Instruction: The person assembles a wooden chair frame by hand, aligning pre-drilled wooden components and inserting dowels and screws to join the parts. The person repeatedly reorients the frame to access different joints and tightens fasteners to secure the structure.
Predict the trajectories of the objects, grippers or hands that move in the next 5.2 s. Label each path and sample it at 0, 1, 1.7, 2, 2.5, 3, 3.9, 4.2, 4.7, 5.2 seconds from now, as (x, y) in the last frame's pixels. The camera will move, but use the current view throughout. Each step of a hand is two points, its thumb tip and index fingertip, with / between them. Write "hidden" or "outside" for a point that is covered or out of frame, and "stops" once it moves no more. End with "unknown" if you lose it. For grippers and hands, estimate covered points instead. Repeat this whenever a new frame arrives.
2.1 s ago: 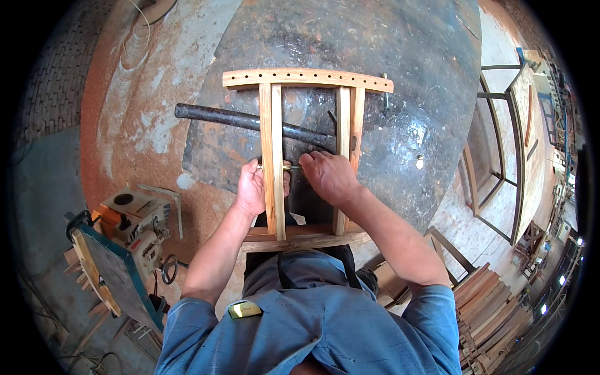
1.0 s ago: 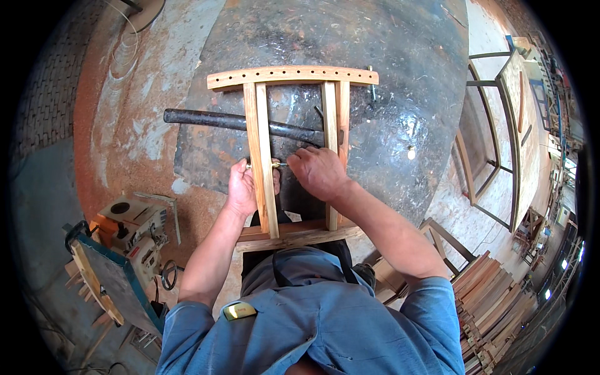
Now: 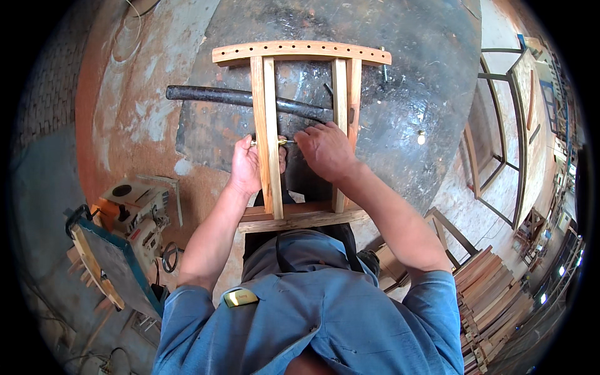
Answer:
reddish wooden frame with drilled curved rail: (306, 131) (307, 131) (360, 106) (376, 119) (356, 106) (377, 112) (401, 116) (371, 112) (331, 115) (345, 102)
pale-legged wooden frame with grooved rail: (306, 139) (308, 139) (369, 124) (409, 145) (389, 128) (390, 132) (404, 133) (379, 125) (341, 123) (356, 112)
long bolt with brass head: (257, 142) (259, 144) (297, 193) (306, 192) (321, 191) (336, 189) (356, 174) (327, 183) (298, 183) hidden
thin brass rod tool: (292, 142) (370, 116) (447, 118) hidden hidden hidden (405, 165) stops
left hand: (246, 135)/(283, 138) (250, 136)/(283, 140) (297, 202)/(317, 150) (336, 200)/(342, 153) (313, 165)/(333, 147) (342, 190)/(339, 157) (356, 167)/(360, 131) (330, 173)/(323, 143) (298, 178)/(295, 153) (313, 179)/(309, 152)
right hand: (304, 144)/(307, 145) (346, 117)/(354, 120) (417, 106)/(413, 84) (432, 112)/(428, 90) (427, 102)/(421, 92) (399, 154)/(403, 156) (376, 136)/(364, 112) (349, 131)/(346, 123) (316, 124)/(313, 118) (365, 113)/(353, 117)

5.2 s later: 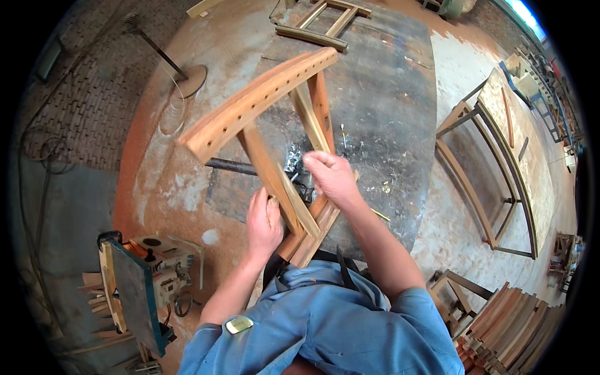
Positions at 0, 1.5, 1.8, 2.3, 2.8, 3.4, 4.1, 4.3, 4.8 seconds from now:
reddish wooden frame with drilled curved rail: (289, 155) (331, 146) (328, 154) (345, 162) (347, 158) (342, 168) (352, 166) (339, 147) (317, 112)
pale-legged wooden frame with grooved rail: (296, 159) (338, 153) (336, 160) (344, 166) (346, 167) (339, 162) (342, 164) (348, 172) (337, 179)
long bolt with brass head: hidden (308, 175) (304, 197) hidden hidden (288, 201) stops
left hand: (274, 200)/(272, 184) (310, 182)/(303, 171) (307, 203)/(297, 197) (275, 201)/(270, 197) (306, 204)/(298, 176) (336, 212)/(327, 191) (333, 206)/(324, 192) (315, 194)/(306, 181) (293, 161)/(282, 145)
right hand: (304, 160)/(304, 168) (301, 147)/(328, 142) (301, 163)/(326, 154) (333, 144)/(347, 140) (331, 152)/(347, 146) (352, 171)/(343, 176) (346, 167)/(333, 172) (348, 147)/(332, 169) (338, 144)/(321, 176)

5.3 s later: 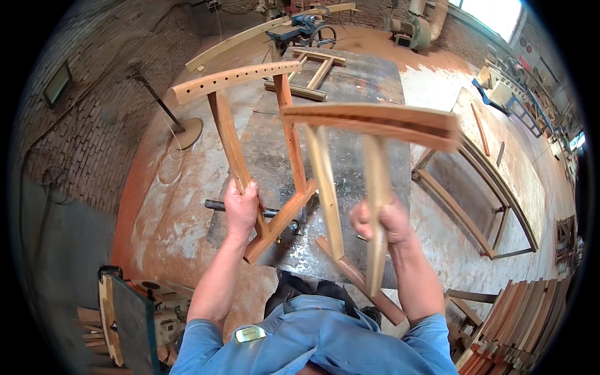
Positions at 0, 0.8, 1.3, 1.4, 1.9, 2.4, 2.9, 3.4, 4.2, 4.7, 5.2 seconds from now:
reddish wooden frame with drilled curved rail: (262, 157) (281, 181) (299, 183) (299, 178) (313, 183) (314, 176) (299, 168) (300, 189) (307, 201) (314, 209) (323, 212)
pale-legged wooden frame with grooved rail: (352, 202) (371, 177) (327, 157) (323, 153) (326, 151) (315, 154) (306, 154) (308, 154) (312, 178) (315, 197) (318, 201)
left hand: (253, 179)/(251, 184) (266, 204)/(265, 207) (281, 209)/(280, 210) (282, 206)/(280, 208) (294, 208)/(293, 209) (268, 187)/(279, 184) (260, 194)/(263, 180) (264, 188)/(264, 190) (310, 179)/(301, 180) (329, 201)/(317, 197) (332, 214)/(317, 198)
right hand: (369, 211)/(363, 216) (420, 168)/(418, 172) (355, 180)/(355, 186) (350, 182)/(354, 183) (360, 181)/(357, 178) (362, 180)/(359, 162) (355, 176)/(349, 160) (368, 147)/(344, 151) (353, 161)/(342, 170) (340, 178)/(334, 186) (341, 179)/(328, 190)

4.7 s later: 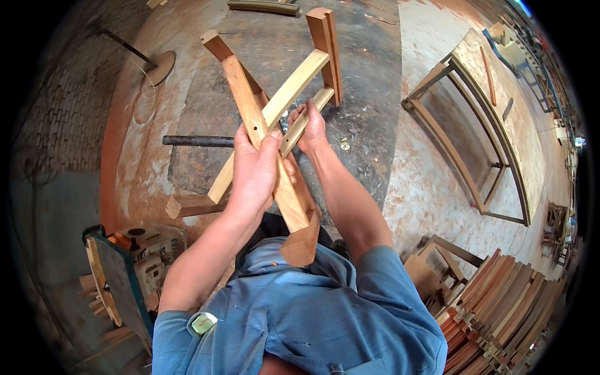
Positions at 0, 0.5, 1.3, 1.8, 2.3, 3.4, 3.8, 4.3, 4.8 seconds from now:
reddish wooden frame with drilled curved rail: (264, 139) (281, 140) (291, 139) (291, 139) (294, 137) (285, 144) (283, 149) (275, 146) (276, 148)
pale-legged wooden frame with grooved rail: (279, 122) (286, 126) (285, 138) (285, 138) (288, 133) (283, 145) (283, 144) (279, 139) (281, 139)
long bolt with brass head: (240, 164) (240, 164) (240, 164) (231, 177) (252, 150) (246, 166) (238, 160) (243, 135) (253, 127)
left hand: (277, 128)/(266, 123) (286, 145)/(272, 123) (222, 183)/(220, 171) (231, 179)/(232, 173) (257, 152)/(258, 148) (250, 170)/(252, 167) (239, 168)/(241, 160) (224, 147)/(237, 140) (249, 131)/(255, 131)
right hand: (310, 99)/(301, 109) (312, 101)/(297, 113) (340, 141)/(328, 147) (332, 153)/(325, 160) (309, 160)/(306, 169) (298, 163)/(294, 148) (294, 171)/(289, 158) (288, 164)/(285, 153) (288, 168)/(283, 156)

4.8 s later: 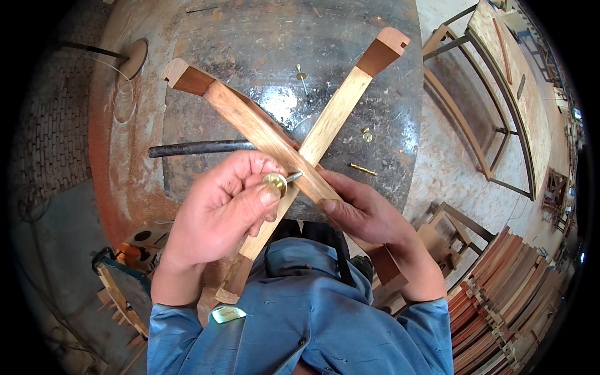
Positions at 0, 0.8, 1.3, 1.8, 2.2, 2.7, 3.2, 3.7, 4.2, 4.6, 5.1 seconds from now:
reddish wooden frame with drilled curved rail: (300, 171) (299, 171) (302, 168) (302, 168) (301, 167) (301, 165) (306, 167) (309, 162) (305, 163) (296, 169) (295, 172)
pale-legged wooden frame with grooved rail: (306, 159) (305, 164) (306, 163) (306, 163) (309, 173) (310, 171) (310, 171) (320, 167) (317, 168) (303, 167) (295, 162)
long bolt with brass head: (282, 182) (299, 178) (304, 175) (310, 175) (314, 177) (319, 174) (324, 164) (335, 159) (323, 166) (315, 163) (288, 164)
left hand: (277, 190)/(280, 174) (308, 186)/(308, 172) (300, 172)/(310, 157) (271, 174)/(273, 157) (311, 187)/(326, 174) (310, 185)/(326, 177) (312, 186)/(323, 177) (326, 180)/(335, 168) (316, 185)/(329, 156) (306, 171)/(321, 169) (288, 153)/(291, 168)
right hand: (324, 205)/(309, 179) (322, 201)/(314, 184) (330, 197)/(331, 156) (308, 180)/(312, 174) (315, 170)/(309, 161) (322, 162)/(320, 166) (324, 150)/(324, 155) (333, 146)/(330, 151) (320, 154)/(320, 156) (329, 151)/(339, 160) (389, 166)/(383, 174)

